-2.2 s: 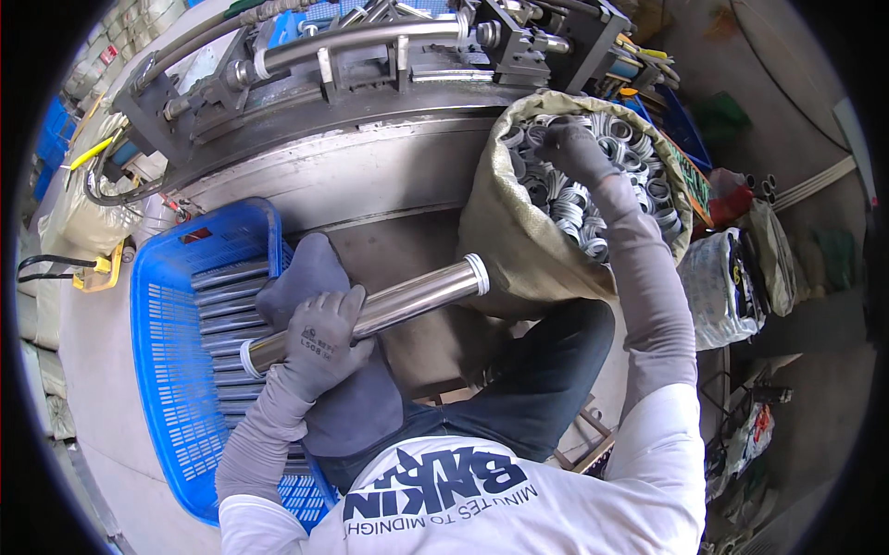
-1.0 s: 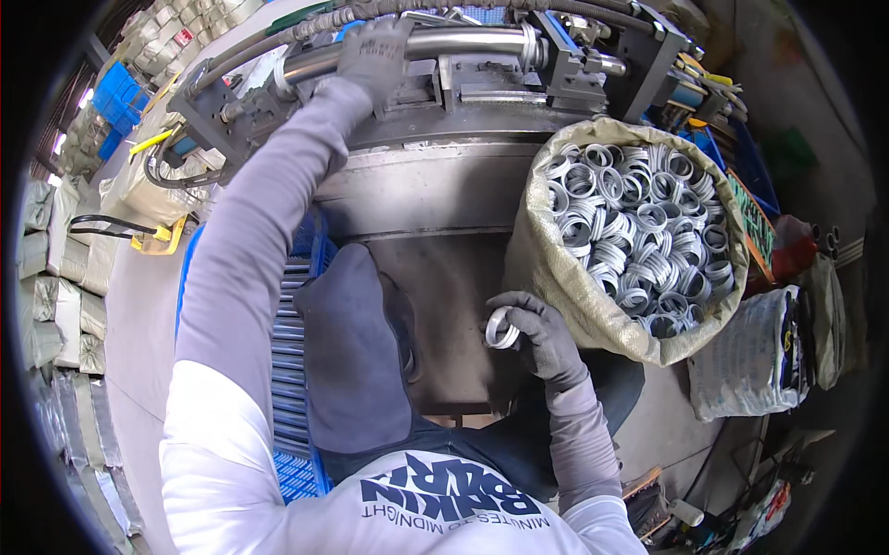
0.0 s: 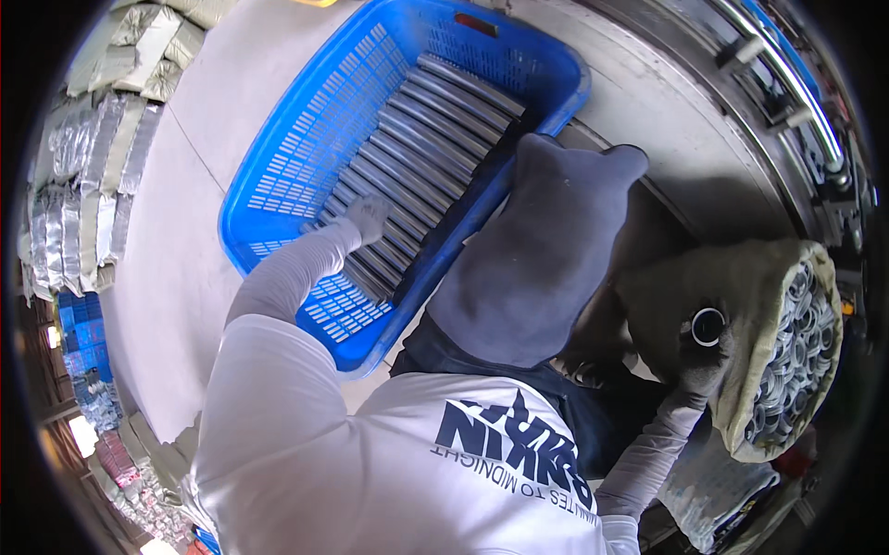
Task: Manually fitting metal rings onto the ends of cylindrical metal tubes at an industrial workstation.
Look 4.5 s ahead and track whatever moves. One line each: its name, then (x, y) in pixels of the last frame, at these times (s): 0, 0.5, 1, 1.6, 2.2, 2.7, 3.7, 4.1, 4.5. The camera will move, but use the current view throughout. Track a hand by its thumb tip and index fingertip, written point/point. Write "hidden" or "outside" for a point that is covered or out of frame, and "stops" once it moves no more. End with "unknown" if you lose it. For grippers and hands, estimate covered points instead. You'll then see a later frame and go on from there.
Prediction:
shiny steel tube: hidden hidden hidden (414, 168) (593, 254) (597, 262) (596, 257) (711, 265) (684, 259)
threaded metal ring: (708, 327) (689, 314) (694, 333) (684, 316) (682, 327) (681, 336) (667, 322) (742, 378) (569, 205)
left hand: (382, 221)/(387, 208) (425, 251)/(430, 240) (463, 203)/(474, 190) (448, 191)/(453, 185) (613, 296)/(656, 265) (627, 316)/(651, 286) (634, 322)/(661, 296) (674, 222)/(677, 176) (678, 285)/(706, 243)
right hand: (693, 328)/(716, 304) (672, 317)/(691, 293) (673, 333)/(697, 307) (706, 316)/(689, 295) (702, 323)/(685, 301) (698, 328)/(686, 302) (687, 310)/(681, 298) (745, 367)/(763, 359) (801, 294)/(816, 282)

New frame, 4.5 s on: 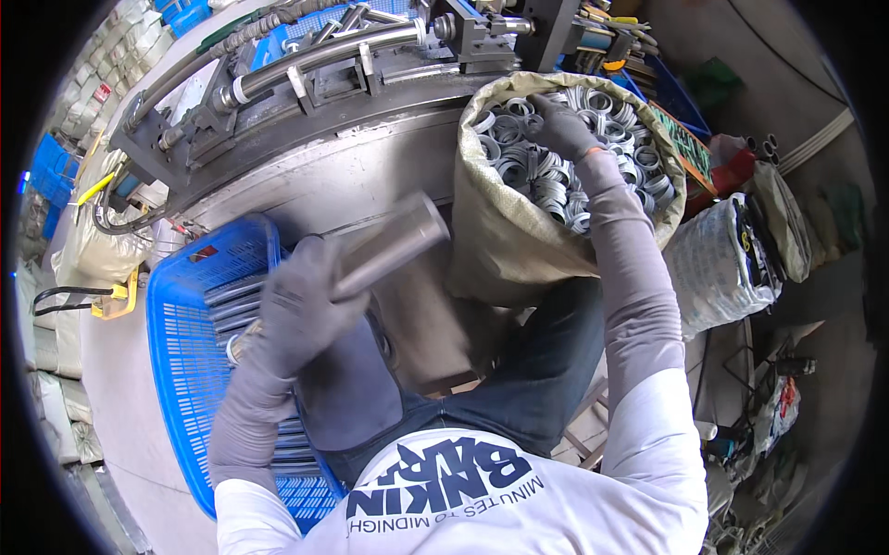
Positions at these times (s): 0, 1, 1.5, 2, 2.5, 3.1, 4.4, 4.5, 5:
shiny steel tube: (338, 277) (354, 318) (353, 316) (360, 306) (304, 129) (319, 41) (320, 53) stops
threaded metal ring: (236, 348) (245, 353) (246, 348) (252, 353) (184, 203) (222, 84) hidden hidden hidden
threaded metal ring: hidden (463, 278) (465, 278) (459, 266) (427, 86) (424, 21) (414, 32) stops
threaded metal ring: hidden hidden hidden hidden hidden hidden (466, 277) (458, 282) (443, 273)
left hand: (358, 290)/(338, 251) (385, 321)/(376, 294) (387, 320)/(379, 289) (369, 332)/(363, 284) (309, 153)/(308, 105) (317, 54)/(327, 23) (283, 338)/(280, 324) (283, 335)/(281, 325) (262, 341)/(254, 333)
right hand: (524, 123)/(528, 97) (456, 268)/(443, 254) (454, 263)/(442, 261) (464, 238)/(459, 228) (577, 140)/(578, 118) (551, 171)/(547, 134) (464, 271)/(460, 256) (458, 274)/(449, 258) (452, 243)/(426, 253)

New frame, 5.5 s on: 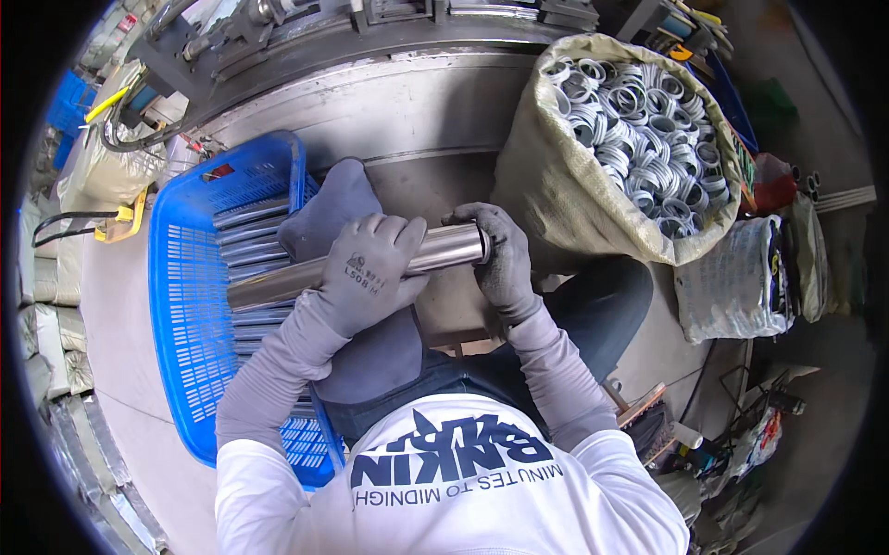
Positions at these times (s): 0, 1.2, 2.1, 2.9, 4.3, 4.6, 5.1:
shiny steel tube: (358, 268) (371, 178) (380, 239) (389, 239) (405, 247) (374, 233) outside
threaded metal ring: (481, 243) (570, 222) (251, 302) (264, 295) (283, 274) (246, 287) (250, 13)
threaded metal ring: hidden hidden hidden (632, 161) (512, 228) (499, 196) outside
left hand: (416, 282)/(419, 224) (312, 208)/(318, 163) (404, 259)/(399, 208) (403, 260)/(400, 211) (421, 272)/(420, 221) (359, 271)/(372, 213) outside
right hand: (480, 222)/(464, 216) (527, 201)/(522, 175) (625, 126)/(619, 98) (645, 170)/(639, 137) (526, 203)/(500, 203) (594, 158)/(623, 123) (583, 208)/(574, 173)

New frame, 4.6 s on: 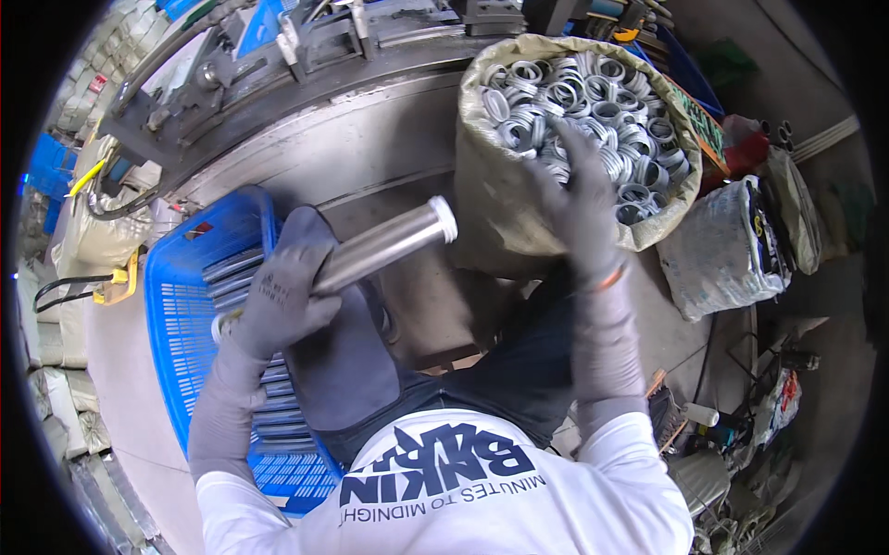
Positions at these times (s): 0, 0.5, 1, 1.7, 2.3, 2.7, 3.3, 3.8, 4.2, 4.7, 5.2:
shiny steel tube: (333, 271) (315, 16) (325, 19) stops
shiny steel tube: hidden hidden hidden hidden hidden (283, 357) (311, 301) (333, 293) (325, 296) (275, 207) (346, 267)
threaded metal ring: (222, 329) (202, 79) (225, 65) hidden hidden hidden hidden hidden (235, 61) stops
threaded metal ring: (443, 219) outside outside stops
threaded metal ring: hidden (514, 209) (452, 254) (488, 243) (463, 248) (474, 259) (441, 250) (442, 260) (432, 265) (455, 236) (248, 337)
left hand: (329, 306)/(334, 252) (330, 35)/outside (329, 32)/outside (252, 316)/(248, 305) (286, 283)/(280, 274) (314, 336)/(305, 328) (375, 302)/(358, 268) (411, 292)/(394, 262) (405, 297)/(394, 261) (203, 197)/(231, 155) (364, 279)/(351, 238)
right hand: (534, 165)/(556, 124) (526, 217)/(514, 183) (457, 242)/(437, 250) (490, 231)/(478, 226) (457, 242)/(454, 233) (460, 264)/(462, 242) (448, 224)/(423, 232) (446, 240)/(426, 239) (434, 242)/(416, 243) (481, 193)/(477, 166) (548, 116)/(562, 109)

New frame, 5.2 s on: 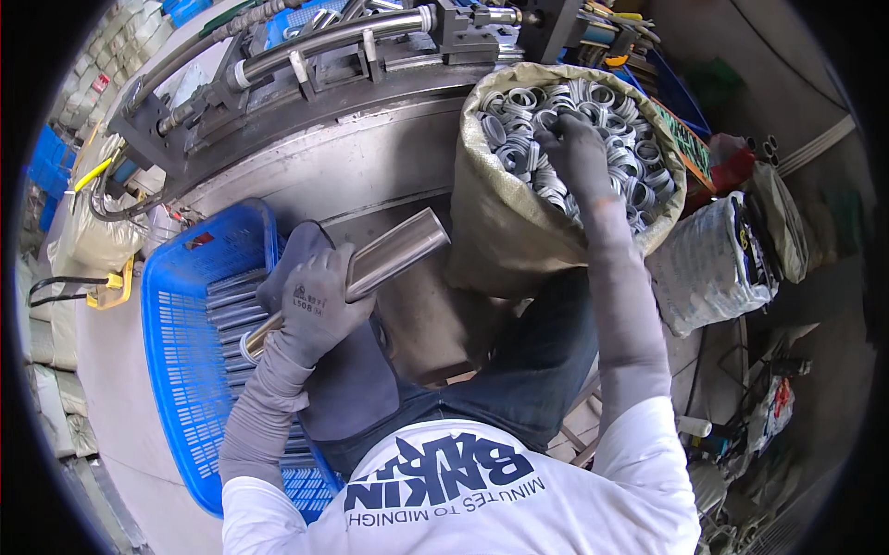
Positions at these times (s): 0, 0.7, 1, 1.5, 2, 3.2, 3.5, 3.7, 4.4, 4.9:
shiny steel tube: (347, 282) (358, 296) (359, 292) (355, 292) (350, 295) (353, 290) (349, 285) (339, 290) (352, 292) (347, 294)
threaded metal ring: (250, 347) (247, 334) (247, 332) (247, 333) (244, 337) (244, 337) (248, 339) (240, 349) (243, 330) (235, 342)
threaded metal ring: (547, 125) (479, 206) (468, 252) (466, 253) (451, 250) (453, 248) (444, 245) (440, 253) (456, 259) (452, 254)
left hand: (364, 294)/(353, 253) (377, 306)/(372, 267) (380, 304)/(373, 264) (381, 302)/(373, 267) (379, 301)/(370, 264) (354, 310)/(350, 266) (338, 308)/(336, 262) (329, 317)/(327, 270) (348, 315)/(349, 266) (353, 317)/(351, 270)
right hand: (539, 137)/(553, 131) (477, 211)/(473, 176) (473, 247)/(470, 215) (474, 232)/(447, 226) (463, 230)/(437, 225) (581, 201)/(611, 143) (671, 318)/(666, 311) (580, 343)/(575, 348) (671, 279)/(669, 270) (478, 126)/(487, 122)

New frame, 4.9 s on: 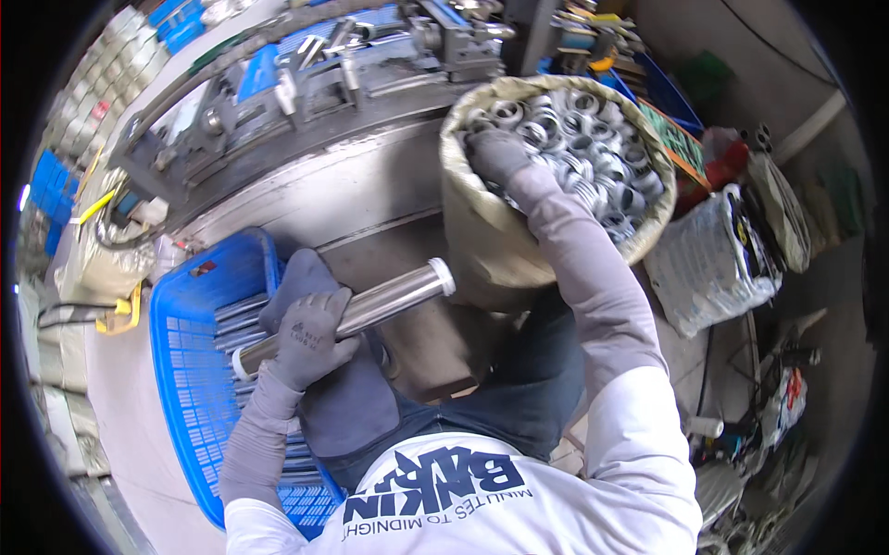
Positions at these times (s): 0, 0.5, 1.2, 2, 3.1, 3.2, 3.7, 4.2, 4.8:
shiny steel tube: (344, 318) (308, 69) (318, 71) stops
shiny steel tube: hidden hidden hidden hidden (314, 342) (322, 340) (316, 340) (296, 261) (349, 311)
threaded metal ring: (240, 365) (207, 121) (227, 113) hidden hidden hidden hidden (244, 111) (244, 111)
threaded metal ring: (442, 276) (421, 35) (411, 44) stops
threaded metal ring: hidden (457, 264) (483, 253) (481, 266) (418, 300) (422, 307) (410, 310) (446, 275) (249, 360)
left hand: (352, 340)/(347, 295) (325, 78)/(317, 49) (325, 84)/(328, 54) (282, 347)/(279, 332) (390, 342)/(375, 295) (401, 339)/(387, 295) (398, 334)/(395, 292) (277, 284)/(255, 250) (366, 321)/(356, 277)
right hand: (465, 148)/(474, 143) (468, 272)/(456, 236) (511, 228)/(471, 229) (473, 284)/(467, 243) (422, 273)/(403, 279) (421, 284)/(402, 282) (415, 285)/(400, 283) (455, 245)/(446, 230) (585, 205)/(591, 194)

